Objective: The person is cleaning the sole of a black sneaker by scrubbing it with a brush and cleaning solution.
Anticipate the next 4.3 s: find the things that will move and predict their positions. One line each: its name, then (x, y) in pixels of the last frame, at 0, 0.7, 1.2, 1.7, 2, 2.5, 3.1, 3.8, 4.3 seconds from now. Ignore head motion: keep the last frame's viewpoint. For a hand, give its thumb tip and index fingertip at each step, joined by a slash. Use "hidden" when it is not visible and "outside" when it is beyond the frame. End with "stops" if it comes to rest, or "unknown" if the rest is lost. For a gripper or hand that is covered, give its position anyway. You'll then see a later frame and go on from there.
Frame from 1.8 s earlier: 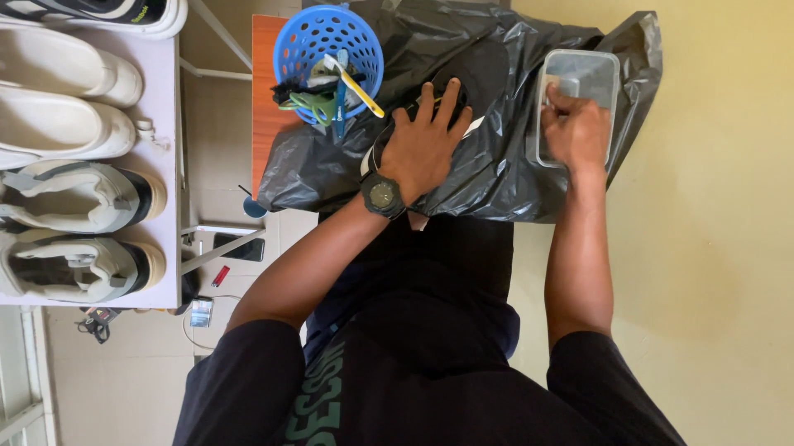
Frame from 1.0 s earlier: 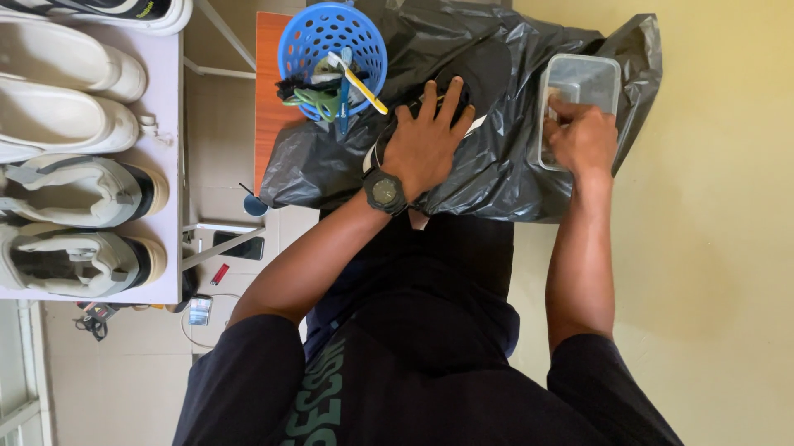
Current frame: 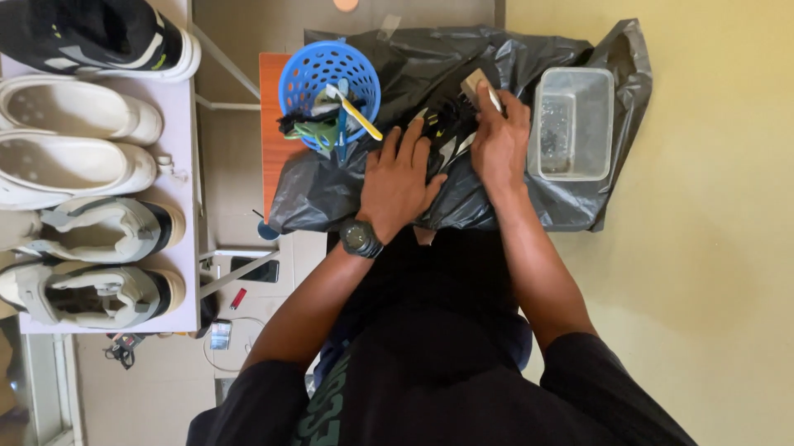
wooden scrub brush: (483, 93) (463, 120) (487, 73) (469, 108) (470, 111) (494, 48) (461, 118) (486, 67) (462, 117)
left hand: (443, 175)/(425, 140) (448, 168)/(419, 140) (434, 159)/(421, 151) stops
right hand: (490, 113)/(484, 83) (466, 137)/(461, 111) (489, 89)/(485, 65) (472, 128)/(465, 101) (471, 129)/(468, 103) (496, 63)/(489, 38) (462, 139)/(464, 110) (495, 89)/(481, 58) (462, 137)/(465, 109)

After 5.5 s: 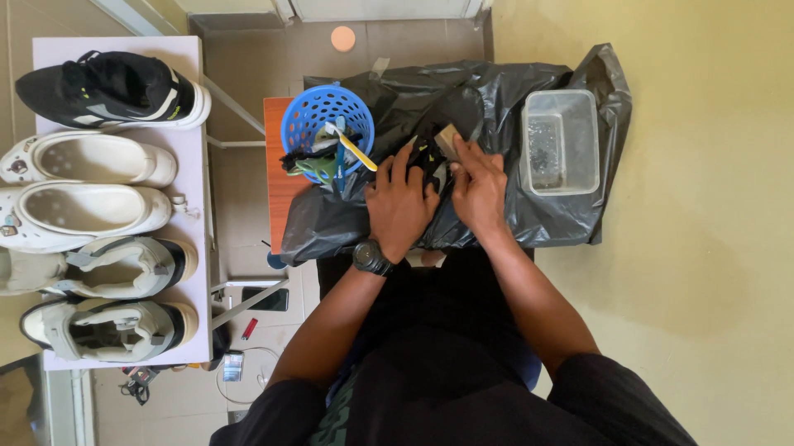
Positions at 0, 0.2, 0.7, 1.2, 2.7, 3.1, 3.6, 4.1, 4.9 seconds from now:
wooden scrub brush: (453, 145) (462, 118) (468, 88) (451, 141) (465, 101) (462, 91) (448, 138) (473, 82) (452, 137)
right hand: (455, 162)/(455, 136) (462, 136)/(460, 114) (480, 108)/(463, 86) (457, 158)/(456, 132) (473, 116)/(466, 92) (469, 106)/(461, 83) (453, 154)/(450, 129) (482, 102)/(472, 74) (457, 156)/(458, 127)

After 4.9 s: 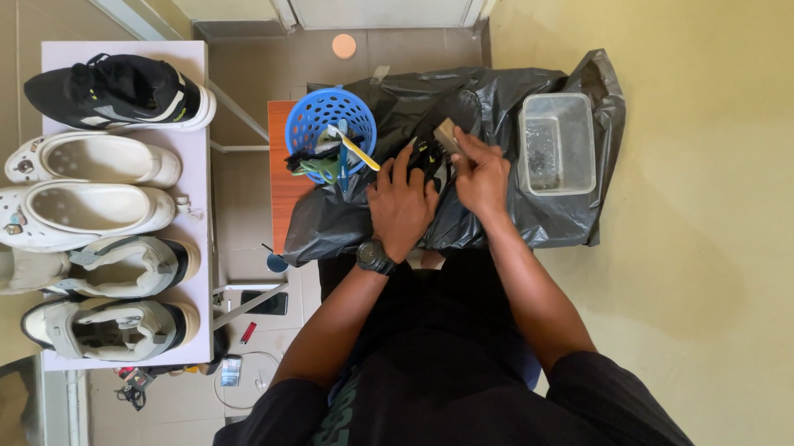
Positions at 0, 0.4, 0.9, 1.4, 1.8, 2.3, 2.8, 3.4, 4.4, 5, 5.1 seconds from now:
wooden scrub brush: (452, 140) (468, 88) (469, 87) (452, 146) (461, 101) (455, 108) (458, 129) (466, 87) (468, 86) (454, 126) (450, 139)
right hand: (456, 159)/(458, 130) (478, 105)/(465, 82) (482, 109)/(467, 84) (452, 164)/(455, 136) (465, 115)/(459, 94) (463, 124)/(457, 99) (459, 148)/(465, 119) (477, 101)/(466, 79) (474, 98)/(464, 80) (459, 141)/(454, 119) (452, 153)/(450, 129)

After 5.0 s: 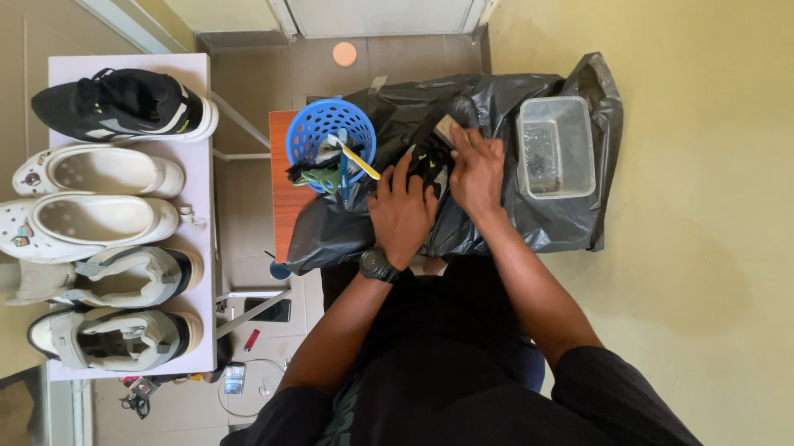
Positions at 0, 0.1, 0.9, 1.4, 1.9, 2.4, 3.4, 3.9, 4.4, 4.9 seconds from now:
wooden scrub brush: (453, 134) (448, 146) (458, 106) (454, 106) (446, 163) (458, 111) (449, 151) (461, 100) (460, 114) (452, 154)
right hand: (458, 148)/(452, 126) (451, 160)/(448, 137) (464, 117)/(456, 98) (462, 116)/(457, 95) (444, 183)/(454, 152) (465, 120)/(459, 100) (450, 170)/(455, 138) (464, 115)/(463, 91) (465, 128)/(462, 104) (451, 172)/(455, 142)

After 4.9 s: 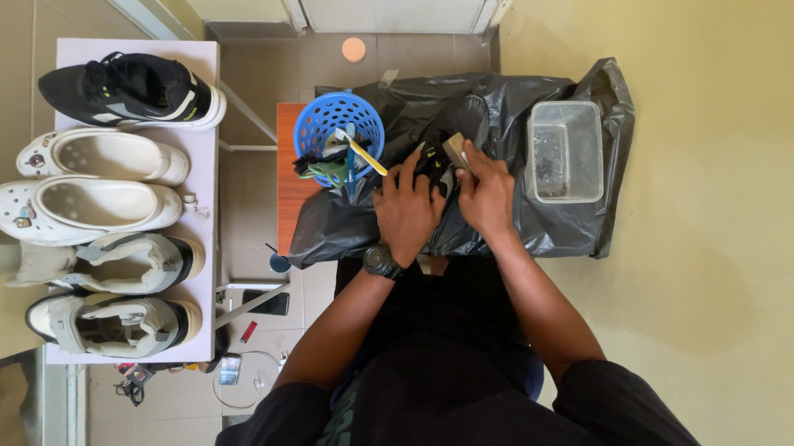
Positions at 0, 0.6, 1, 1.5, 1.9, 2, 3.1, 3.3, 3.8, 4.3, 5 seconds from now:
wooden scrub brush: (460, 154) (467, 119) (467, 94) (461, 147) (473, 112) (474, 102) (468, 142) (468, 119) (475, 87) (465, 151) (476, 99)
right hand: (458, 171)/(464, 141) (473, 132)/(469, 109) (475, 105)/(468, 83) (465, 164)/(466, 133) (475, 130)/(475, 105) (478, 118)/(476, 95) (468, 159)/(470, 133) (469, 137)/(469, 115) (485, 106)/(476, 85) (463, 171)/(467, 143) (477, 114)/(475, 93)

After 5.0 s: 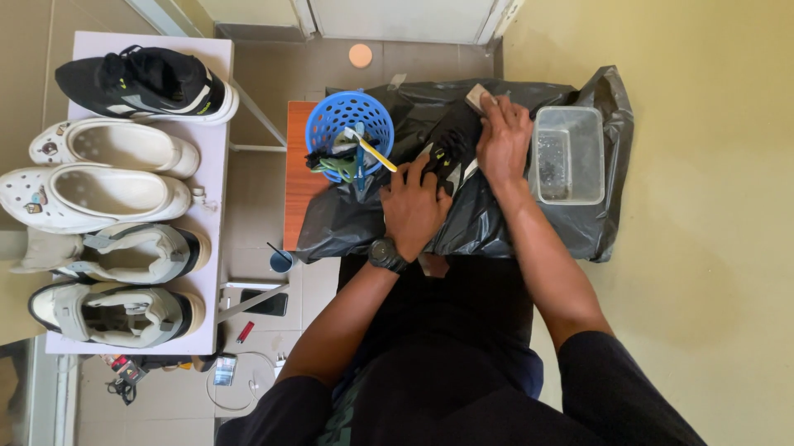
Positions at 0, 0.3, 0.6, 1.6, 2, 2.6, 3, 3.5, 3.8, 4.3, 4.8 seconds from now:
wooden scrub brush: (483, 102) (487, 85) (477, 123) (487, 95) (474, 123) (473, 140) (481, 99) (470, 122) (465, 153) (478, 119) (484, 94)
right hand: (483, 117)/(482, 96) (497, 103)/(486, 83) (479, 139)/(476, 118) (498, 111)/(487, 92) (476, 137)/(473, 119) (477, 154)/(476, 129) (483, 113)/(479, 96) (476, 136)/(470, 122) (466, 169)/(468, 144) (477, 137)/(477, 116) (494, 114)/(484, 91)

